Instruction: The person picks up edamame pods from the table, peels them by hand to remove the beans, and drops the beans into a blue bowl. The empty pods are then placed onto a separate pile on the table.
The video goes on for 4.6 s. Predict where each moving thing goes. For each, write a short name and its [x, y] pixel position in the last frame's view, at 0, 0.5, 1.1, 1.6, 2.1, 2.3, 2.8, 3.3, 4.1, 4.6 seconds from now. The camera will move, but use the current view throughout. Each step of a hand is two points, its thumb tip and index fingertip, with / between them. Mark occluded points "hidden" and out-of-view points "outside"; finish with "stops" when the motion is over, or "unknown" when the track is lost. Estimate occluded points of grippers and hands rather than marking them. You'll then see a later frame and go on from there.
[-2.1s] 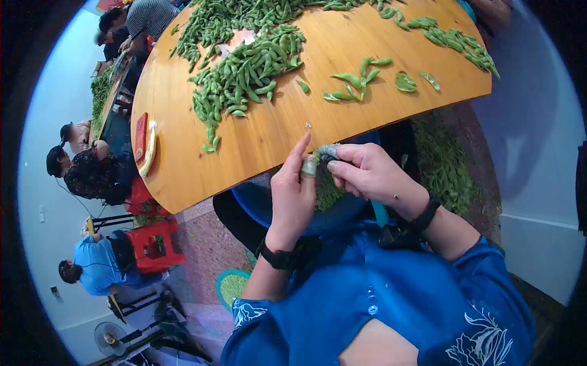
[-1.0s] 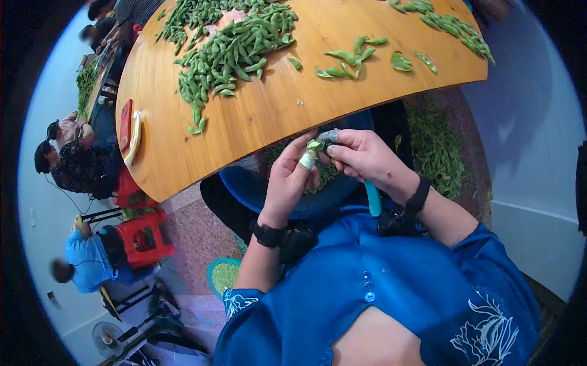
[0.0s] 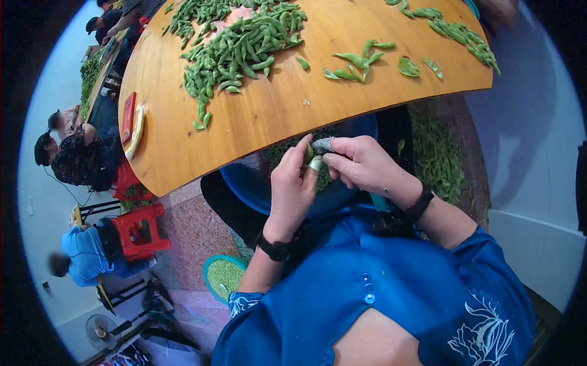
small knife with teal handle: [376, 199] [372, 201] [372, 202] hidden hidden hidden hidden [369, 160] [358, 161] [368, 195]
green edamame pod: [311, 151] [316, 154] [314, 156] [341, 138] [403, 145] hidden hidden hidden hidden hidden
green edamame pod: hidden hidden hidden hidden hidden hidden hidden [273, 90] [289, 111] [309, 148]
left hand: [312, 161]/[309, 136] [314, 166]/[313, 140] [307, 158]/[316, 147] [311, 175]/[316, 169] [232, 97]/[234, 90] [224, 98]/[225, 94] [222, 87]/[223, 82] [269, 104]/[272, 86] [292, 125]/[285, 110] [308, 161]/[306, 147]
right hand: [327, 159]/[327, 167] [327, 162]/[323, 167] [325, 157]/[319, 158] [355, 143]/[346, 130] [417, 150]/[413, 143] [390, 154]/[382, 143] [365, 155]/[358, 144] [318, 109]/[312, 117] [305, 119]/[302, 131] [324, 153]/[318, 162]

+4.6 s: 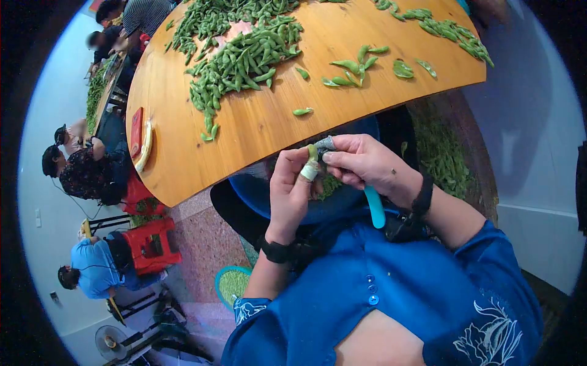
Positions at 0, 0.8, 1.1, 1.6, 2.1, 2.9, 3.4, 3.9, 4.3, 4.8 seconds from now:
small knife with teal handle: [371, 193] [365, 196] [364, 197] [367, 194] [370, 190] [386, 180] [397, 173] [399, 167] [398, 171] [377, 190]
green edamame pod: [313, 152] [305, 152] [300, 153] [318, 159] [325, 166] [422, 145] hidden hidden hidden hidden
green edamame pod: [302, 112] [302, 112] [302, 112] [302, 112] [302, 112] [303, 112] [327, 122] [333, 126] [335, 130] [320, 148]
left hand: [312, 165]/[309, 151] [308, 154]/[318, 149] [306, 156]/[319, 153] [318, 168]/[319, 151] [315, 168]/[320, 166] [299, 139]/[304, 120] [331, 129]/[328, 117] [336, 130]/[336, 120] [336, 135]/[331, 122] [318, 152]/[313, 137]
right hand: [327, 156]/[321, 165] [323, 160]/[313, 153] [322, 158]/[313, 156] [324, 159]/[321, 146] [329, 160]/[331, 159] [431, 142]/[432, 139] [357, 136]/[346, 139] [353, 133]/[345, 141] [351, 134]/[339, 133] [333, 156]/[325, 159]

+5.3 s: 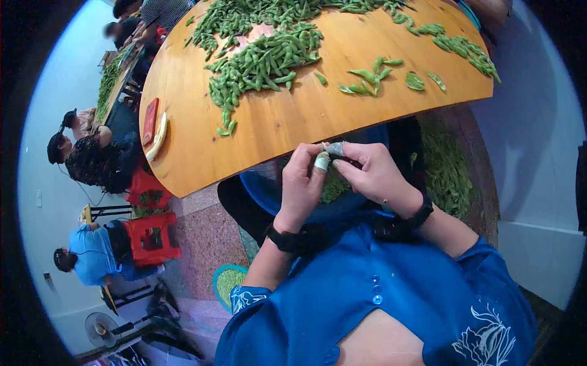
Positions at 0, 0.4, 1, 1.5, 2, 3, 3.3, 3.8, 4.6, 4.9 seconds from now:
small knife with teal handle: [394, 175] [399, 162] [406, 145] [366, 177] [369, 188] hidden hidden hidden hidden hidden
green edamame pod: [327, 150] [331, 137] hidden hidden hidden hidden hidden hidden hidden hidden
green edamame pod: hidden hidden [234, 126] [307, 133] [320, 144] [317, 167] [342, 156] [436, 150] hidden hidden
short green edamame pod: hidden hidden hidden hidden [300, 130] [300, 130] [300, 130] [287, 127] hidden hidden
slender green edamame pod: [358, 89] [358, 89] [359, 90] [344, 109] [326, 130] [326, 130] [326, 130] [326, 130] [329, 129] [434, 130]
left hand: [325, 161]/[322, 152] [316, 167]/[324, 150] [234, 129]/[230, 121] [306, 142]/[311, 125] [312, 151]/[320, 136] [314, 174]/[318, 159] [301, 175]/[310, 160] [287, 130]/[292, 125] [316, 132]/[315, 126] [415, 133]/[424, 118]
right hand: [339, 164]/[330, 158] [344, 142]/[335, 131] [377, 94]/[372, 94] [322, 142]/[320, 152] [335, 148]/[326, 154] [330, 174]/[327, 169] [357, 164]/[348, 154] [444, 160]/[440, 150] [462, 169]/[462, 160] [459, 173]/[460, 167]

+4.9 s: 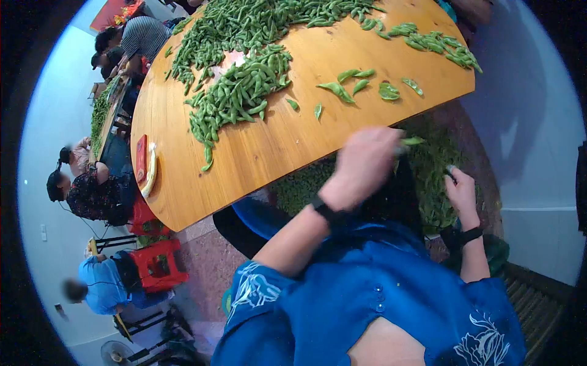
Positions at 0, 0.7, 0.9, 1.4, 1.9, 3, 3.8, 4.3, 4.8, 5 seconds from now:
small knife with teal handle: hidden hidden hidden [370, 174] [340, 186] [345, 187] [340, 209] hidden hidden hidden
long green edamame pod: hidden hidden hidden [263, 121] [273, 153] [277, 162] [272, 173] [273, 176] [314, 118] [325, 119]
left hand: [391, 148]/[398, 131] [286, 178]/[288, 169] [242, 119]/[248, 108] [264, 122]/[259, 117] [284, 163]/[276, 135] [279, 162]/[286, 143] [283, 170]/[288, 167] [285, 175]/[280, 164] [291, 198]/[291, 190] [268, 176]/[262, 169]
right hand: [448, 176]/[448, 169] [439, 184]/[442, 180] [428, 166]/[427, 160] [327, 133]/[317, 126] [292, 152]/[285, 159] [298, 157]/[294, 164] [294, 176]/[285, 177] [297, 182]/[286, 171] [333, 119]/[327, 111] [345, 113]/[341, 108]

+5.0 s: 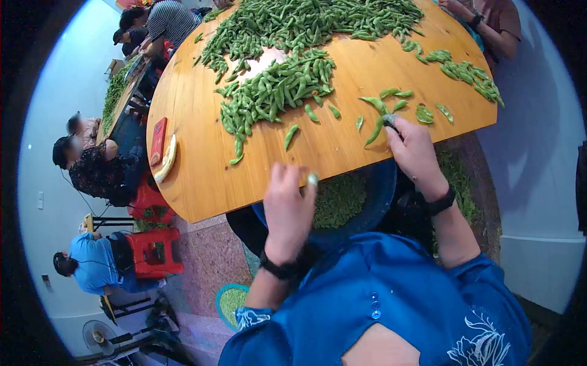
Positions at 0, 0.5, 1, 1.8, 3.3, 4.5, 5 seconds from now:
small knife with teal handle: hidden [395, 197] [388, 218] [390, 224] hidden [397, 192] [403, 185]
long green edamame pod: [374, 133] [348, 141] stops
green edamame pod: [291, 136] [333, 147] [340, 169] [330, 173] [335, 188] [354, 136] [379, 127]
left hand: [309, 179]/[303, 171] [330, 157]/[330, 141] [334, 180]/[338, 157] [316, 175]/[321, 171] [329, 186]/[335, 176] [325, 196]/[334, 179] [343, 196]/[343, 163]
right hand: [390, 130]/[385, 124] [355, 156]/[346, 158] [350, 176]/[343, 180] [352, 179]/[342, 174] [348, 204]/[349, 198] [365, 147]/[356, 140] [376, 135]/[376, 126]

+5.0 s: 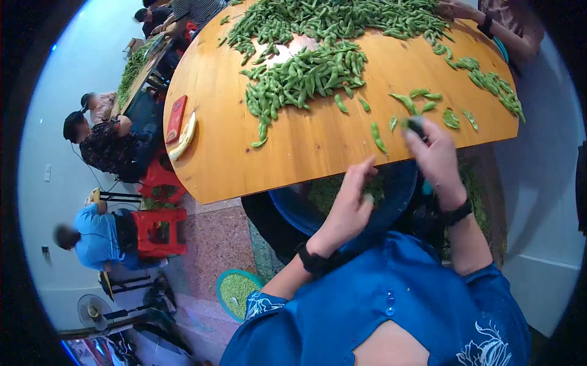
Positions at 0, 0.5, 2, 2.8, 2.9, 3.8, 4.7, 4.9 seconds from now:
small knife with teal handle: [427, 186] hidden [407, 224] [403, 235] [404, 228] hidden [404, 226] [400, 226]
green edamame pod: [259, 143] [263, 130] [359, 175] [354, 178] [359, 173] [409, 121] stops
green edamame pod: hidden hidden [309, 128] [309, 128] [309, 128] [352, 146] [353, 176] [354, 178]
left hand: [367, 190]/[372, 157] [268, 132]/[260, 130] [355, 183]/[355, 170] [351, 182]/[358, 165] [350, 185]/[358, 168] [348, 156]/[346, 147] [347, 185]/[352, 155] [347, 185]/[352, 158]
right hand: [406, 133]/[407, 124] [412, 141]/[406, 128] [373, 184]/[358, 174] [372, 189]/[362, 175] [376, 180]/[366, 169] [377, 154]/[371, 140] [364, 184]/[365, 192] [364, 184]/[358, 188]

